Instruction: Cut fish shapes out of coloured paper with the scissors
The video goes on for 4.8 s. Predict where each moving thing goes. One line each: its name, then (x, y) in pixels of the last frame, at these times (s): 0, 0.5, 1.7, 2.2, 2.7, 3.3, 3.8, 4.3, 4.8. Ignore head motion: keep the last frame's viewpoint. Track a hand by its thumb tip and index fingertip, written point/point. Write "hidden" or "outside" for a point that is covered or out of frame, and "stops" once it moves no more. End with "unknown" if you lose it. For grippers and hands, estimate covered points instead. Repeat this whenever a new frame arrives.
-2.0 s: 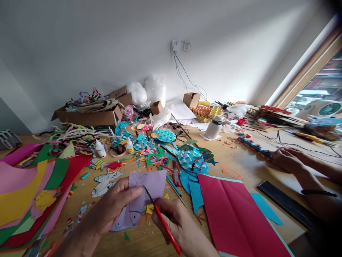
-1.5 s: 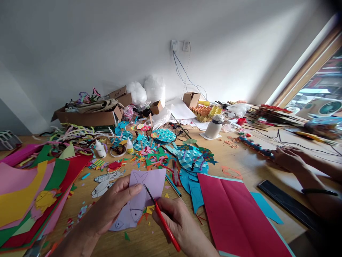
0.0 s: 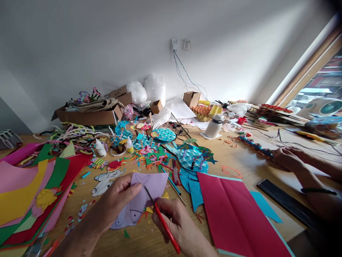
red-handled scissors: (159, 215) (158, 214) (160, 212) (165, 230) (165, 232) (167, 234) (167, 234) (167, 233) (169, 237)
purple paper with fish drawing: (141, 196) (141, 194) (147, 193) (156, 193) (160, 193) (161, 193) (163, 195) (163, 195) (162, 197)
left hand: (146, 184)/(153, 183) (145, 183)/(151, 182) (149, 178)/(148, 174) (152, 182)/(147, 184) (156, 184)/(151, 188) (154, 184)/(151, 191) (155, 183)/(153, 191) (155, 183)/(154, 190) (158, 183)/(151, 195)
right hand: (151, 210)/(161, 227) (151, 211)/(162, 225) (154, 203)/(148, 218) (153, 204)/(146, 219) (155, 203)/(145, 216) (157, 204)/(148, 219) (158, 206)/(149, 216) (158, 210)/(153, 217) (157, 207)/(150, 216)

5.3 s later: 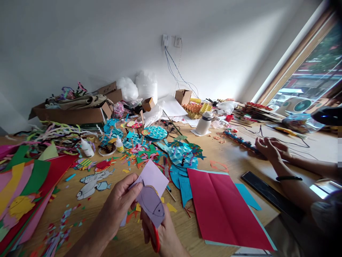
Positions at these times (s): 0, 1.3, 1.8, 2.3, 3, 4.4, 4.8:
red-handled scissors: (156, 235) hidden hidden (157, 244) (157, 206) (149, 208) (150, 208)
purple paper with fish drawing: (151, 198) (150, 204) (149, 206) (148, 210) (141, 213) (127, 208) (126, 203)
left hand: (144, 183)/(140, 195) (146, 186)/(139, 198) (145, 188)/(139, 198) (146, 189)/(142, 199) (141, 191)/(135, 202) (128, 199)/(131, 196) (128, 197)/(131, 195)

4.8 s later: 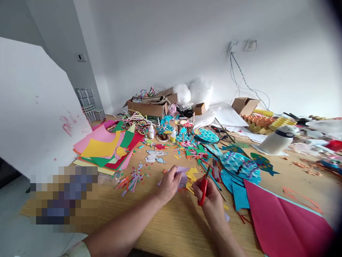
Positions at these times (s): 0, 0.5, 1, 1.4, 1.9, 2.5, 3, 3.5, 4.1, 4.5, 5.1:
red-handled scissors: (204, 188) (211, 176) (195, 164) (192, 166) (199, 166) (208, 163) (206, 164) (209, 169) (215, 185) stops
purple paper with fish drawing: (181, 176) (185, 175) (184, 165) (181, 168) (183, 168) (186, 157) (184, 157) (179, 146) (186, 144) (186, 145) (188, 146)
left hand: (184, 172)/(185, 173) (189, 174)/(188, 172) (186, 170)/(186, 164) (182, 172)/(182, 166) (179, 165)/(179, 160) (191, 168)/(190, 168) (191, 161)/(190, 163) (191, 152)/(188, 154) (199, 155)/(198, 160) (198, 156)/(198, 162) (200, 157)/(199, 162)
right hand: (192, 185)/(196, 184) (196, 175)/(201, 169) (187, 165)/(190, 163) (185, 169)/(186, 167) (189, 168)/(193, 163) (199, 162)/(201, 160) (197, 163)/(199, 161) (203, 163)/(199, 170) (208, 184)/(213, 196) (207, 183)/(216, 196) (205, 183)/(212, 196)

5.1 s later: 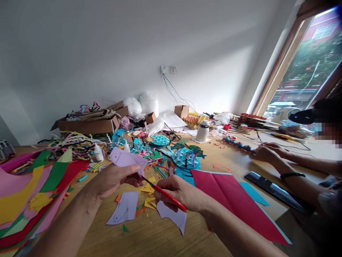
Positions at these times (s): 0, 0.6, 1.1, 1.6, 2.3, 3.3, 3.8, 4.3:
red-handled scissors: (161, 191) (160, 191) (160, 192) (160, 191) (160, 191) (161, 192) (162, 192) (164, 169)
purple paper with fish drawing: (128, 160) (128, 159) (129, 159) (130, 160) (130, 159) (133, 161) stops
left hand: (142, 168)/(142, 173) (142, 167)/(143, 173) (143, 165)/(144, 171) (145, 165)/(145, 170) (145, 165)/(146, 170) (146, 167)/(148, 171) (147, 167)/(148, 171) (148, 162)/(148, 159)
right hand: (152, 195)/(162, 205) (151, 195)/(162, 204) (150, 191)/(159, 203) (150, 190)/(159, 203) (150, 191)/(161, 202) (152, 190)/(164, 201) (154, 192)/(166, 202) (150, 173)/(157, 169)

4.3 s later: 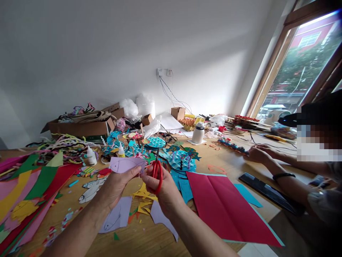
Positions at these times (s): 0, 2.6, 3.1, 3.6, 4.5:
red-handled scissors: (157, 173) (145, 204) (148, 206) (151, 210) (152, 214)
purple paper with fish drawing: (127, 166) (119, 170) (121, 170) (122, 170) (125, 168)
left hand: (141, 166)/(142, 163) (139, 167)/(140, 169) (142, 168)/(142, 170) (144, 168)/(145, 174) (141, 171)/(141, 181)
right hand: (143, 177)/(150, 173) (135, 193)/(139, 210) (139, 194)/(142, 213) (141, 194)/(143, 213) (142, 200)/(149, 221)

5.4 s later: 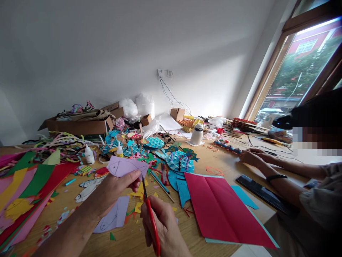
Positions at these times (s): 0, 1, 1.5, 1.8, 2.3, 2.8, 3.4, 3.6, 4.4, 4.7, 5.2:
red-handled scissors: (150, 214) (152, 215) (152, 216) (152, 217) (153, 217) (157, 219) (162, 217) (164, 217) (161, 219) (160, 220) (161, 222)
purple paper with fish drawing: (127, 167) (129, 169) (129, 170) (130, 171) (131, 172) (126, 184) (131, 191) (131, 198) (142, 201) stops
left hand: (141, 171)/(141, 179) (141, 174)/(140, 185) (141, 175)/(139, 187) (141, 176)/(139, 187) (141, 178)/(140, 189) (126, 162)/(133, 165) (140, 189)/(138, 194) (144, 189)/(140, 194) (154, 182)/(154, 190) (154, 182)/(155, 190) (153, 181)/(157, 187)
right hand: (142, 201)/(145, 221) (142, 203)/(148, 223) (142, 206)/(149, 224) (144, 207)/(151, 226) (144, 207)/(151, 224) (150, 211)/(160, 228) (155, 211)/(163, 226) (153, 212)/(164, 227) (154, 205)/(149, 224) stops

